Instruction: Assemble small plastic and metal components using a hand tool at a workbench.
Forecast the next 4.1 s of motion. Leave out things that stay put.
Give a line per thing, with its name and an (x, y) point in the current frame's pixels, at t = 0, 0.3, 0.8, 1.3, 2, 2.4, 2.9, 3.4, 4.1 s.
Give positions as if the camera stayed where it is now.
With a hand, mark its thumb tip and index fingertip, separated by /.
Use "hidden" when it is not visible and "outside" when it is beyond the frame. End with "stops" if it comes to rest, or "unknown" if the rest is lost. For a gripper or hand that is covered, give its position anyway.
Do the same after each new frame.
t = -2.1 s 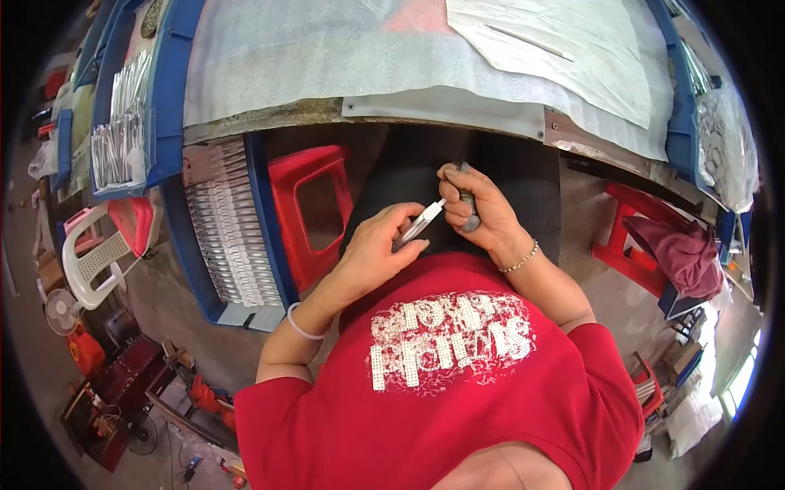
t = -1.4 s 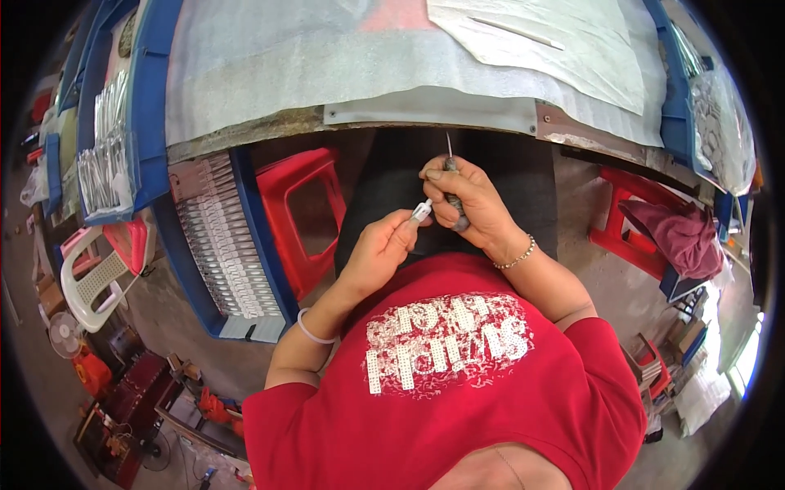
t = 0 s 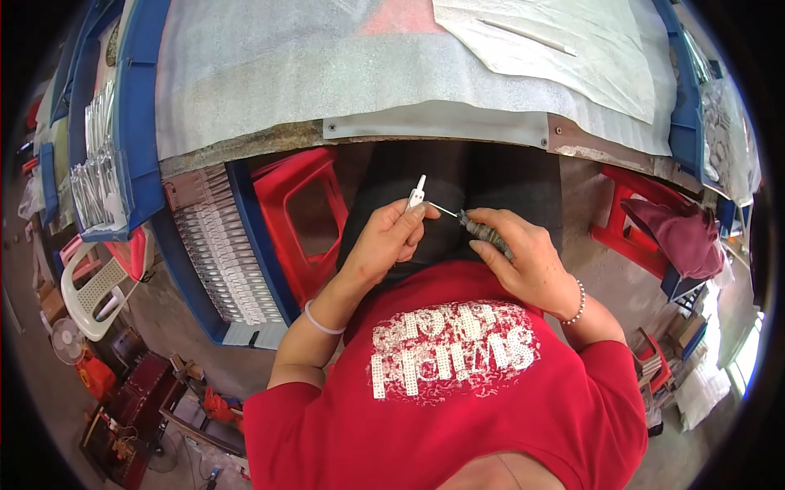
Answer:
small screwdriver with gray handle: (473, 225) (464, 222) (471, 224) (463, 218) (464, 209) (463, 208) (457, 206) (447, 204) (456, 204)
left hand: (421, 207)/(435, 219) (422, 212)/(433, 221) (427, 214)/(431, 221) (429, 210)/(420, 214) (430, 200)/(423, 206) (431, 203)/(425, 207) (425, 199)/(426, 206) (423, 202)/(428, 216) (426, 198)/(425, 204)
right hand: (479, 248)/(476, 217) (475, 246)/(468, 217) (477, 237)/(469, 214) (466, 225)/(459, 208) (463, 225)/(445, 200) (470, 231)/(440, 199) (466, 235)/(457, 203) (476, 231)/(459, 203) (458, 226)/(441, 200)

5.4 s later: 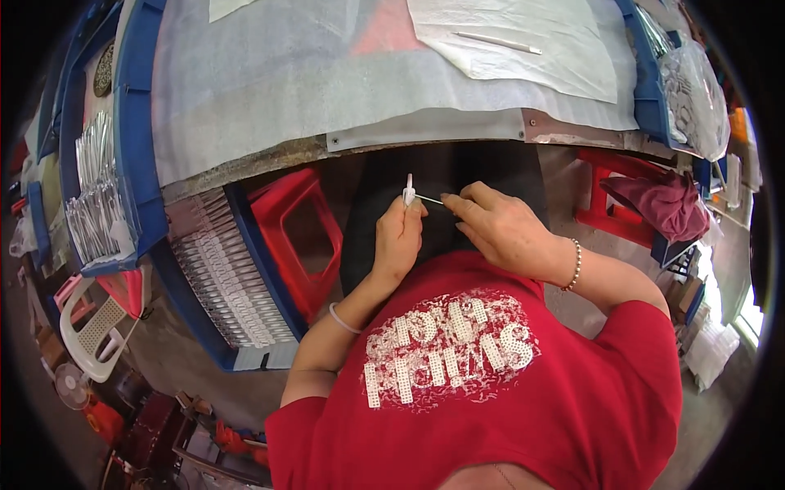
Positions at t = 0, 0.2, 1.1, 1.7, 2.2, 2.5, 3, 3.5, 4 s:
right hand: (467, 227)/(452, 203) (465, 228)/(449, 202) (460, 223)/(437, 204) (454, 221)/(430, 198) (454, 220)/(443, 196) (466, 226)/(446, 201) (455, 205)/(442, 188) (455, 219)/(436, 199) (459, 221)/(428, 196)

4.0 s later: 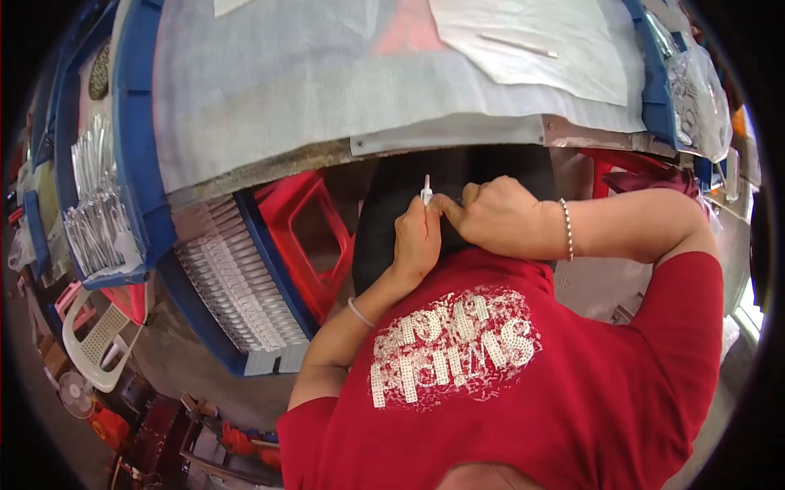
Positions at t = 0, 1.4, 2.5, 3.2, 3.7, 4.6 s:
metal drawing compass with white head: (426, 197) (447, 212) (437, 230) (434, 237) (418, 231) (430, 211)
small screwdriver with gray handle: hidden (470, 201) (470, 201) (470, 201) (463, 199) (465, 218)
left hand: (434, 201)/(433, 210) (445, 216)/(444, 209) (434, 236)/(433, 226) (432, 242)/(433, 230) (412, 235)/(431, 231) (438, 217)/(450, 221)
right hand: (476, 221)/(446, 196) (436, 244)/(446, 255) (429, 261)/(439, 270) (430, 267)/(437, 273) (462, 222)/(465, 210) (492, 243)/(474, 216)

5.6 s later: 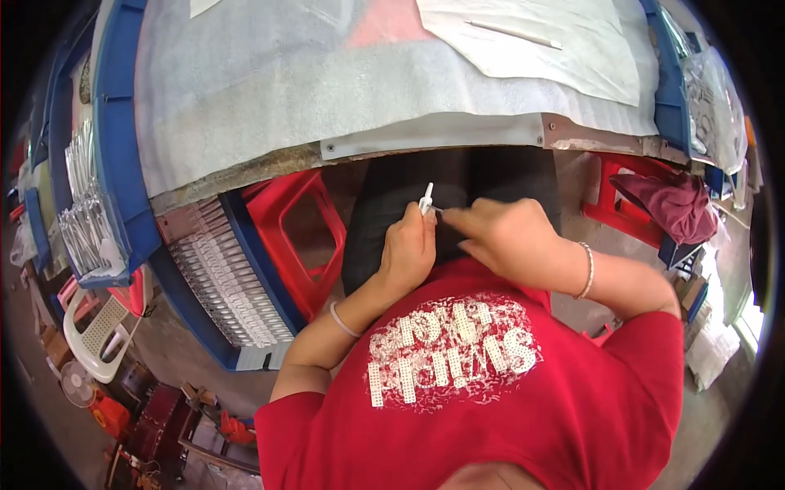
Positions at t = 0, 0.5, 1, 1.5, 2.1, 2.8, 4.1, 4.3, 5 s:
small screwdriver with gray handle: (445, 212) (465, 211) (442, 206) (471, 203) (448, 208) (450, 204) (469, 204) (469, 213) (475, 211)
right hand: (472, 235)/(455, 212) (473, 232)/(441, 203) (476, 235)/(455, 205) (471, 198)/(461, 199) (481, 237)/(460, 211) (460, 207)/(449, 185) (471, 207)/(465, 199) (480, 229)/(468, 203) (477, 204)/(468, 213)

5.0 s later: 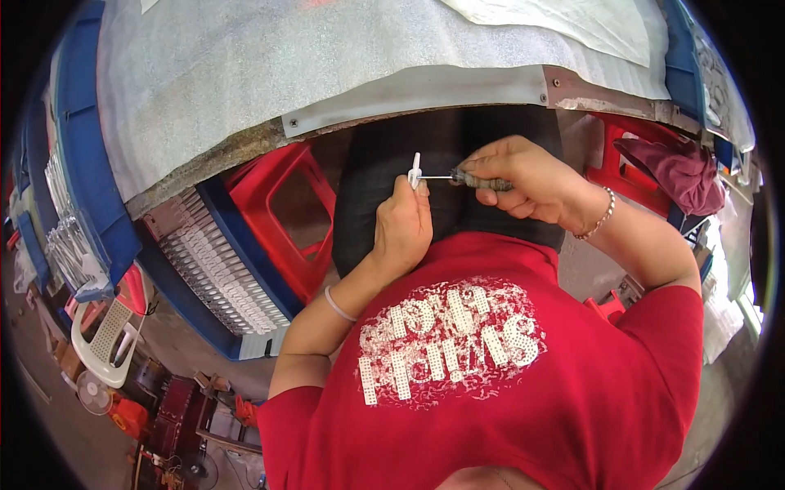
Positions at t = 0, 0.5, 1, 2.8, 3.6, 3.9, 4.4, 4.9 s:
metal drawing compass with white head: (415, 179) (410, 171) (410, 171) (408, 169) (395, 172) (390, 173) (412, 165) (410, 172)
small screwdriver with gray handle: (470, 180) (470, 185) (439, 176) (423, 183) hidden hidden (445, 187) (427, 198)
left hand: (420, 187)/(418, 191) (416, 179)/(418, 187) (415, 179)/(415, 188) (419, 176)/(416, 184) (403, 176)/(407, 185) (404, 175)/(403, 180) (420, 173)/(419, 180) (418, 181)/(415, 189)
right hand: (472, 173)/(462, 183) (452, 174)/(450, 203) (448, 191)/(452, 203) (435, 194)/(450, 210) (430, 198)/(434, 185) (430, 209)/(431, 188) (462, 207)/(468, 190) (462, 232)/(454, 212)

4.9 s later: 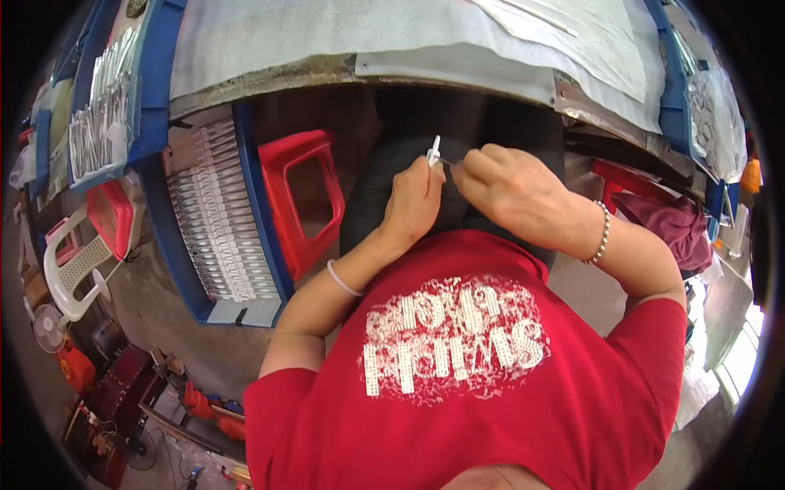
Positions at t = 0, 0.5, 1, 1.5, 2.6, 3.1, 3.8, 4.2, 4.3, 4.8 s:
small screwdriver with gray handle: (450, 164) (458, 167) (465, 169) (471, 171) (461, 170) (482, 177) (476, 173) (476, 172) (477, 171) (466, 167)
left hand: (438, 166)/(432, 175) (436, 174)/(437, 173) (441, 161)/(442, 162) (441, 168)/(436, 178) stops
right hand: (475, 201)/(472, 180) (464, 197)/(467, 185) (481, 182)/(486, 167) (488, 190)/(483, 171) (451, 170)/(453, 161) (493, 199)/(485, 166) (491, 190)/(479, 161) (491, 189)/(478, 162) (491, 188)/(479, 161) (477, 186)/(481, 162)

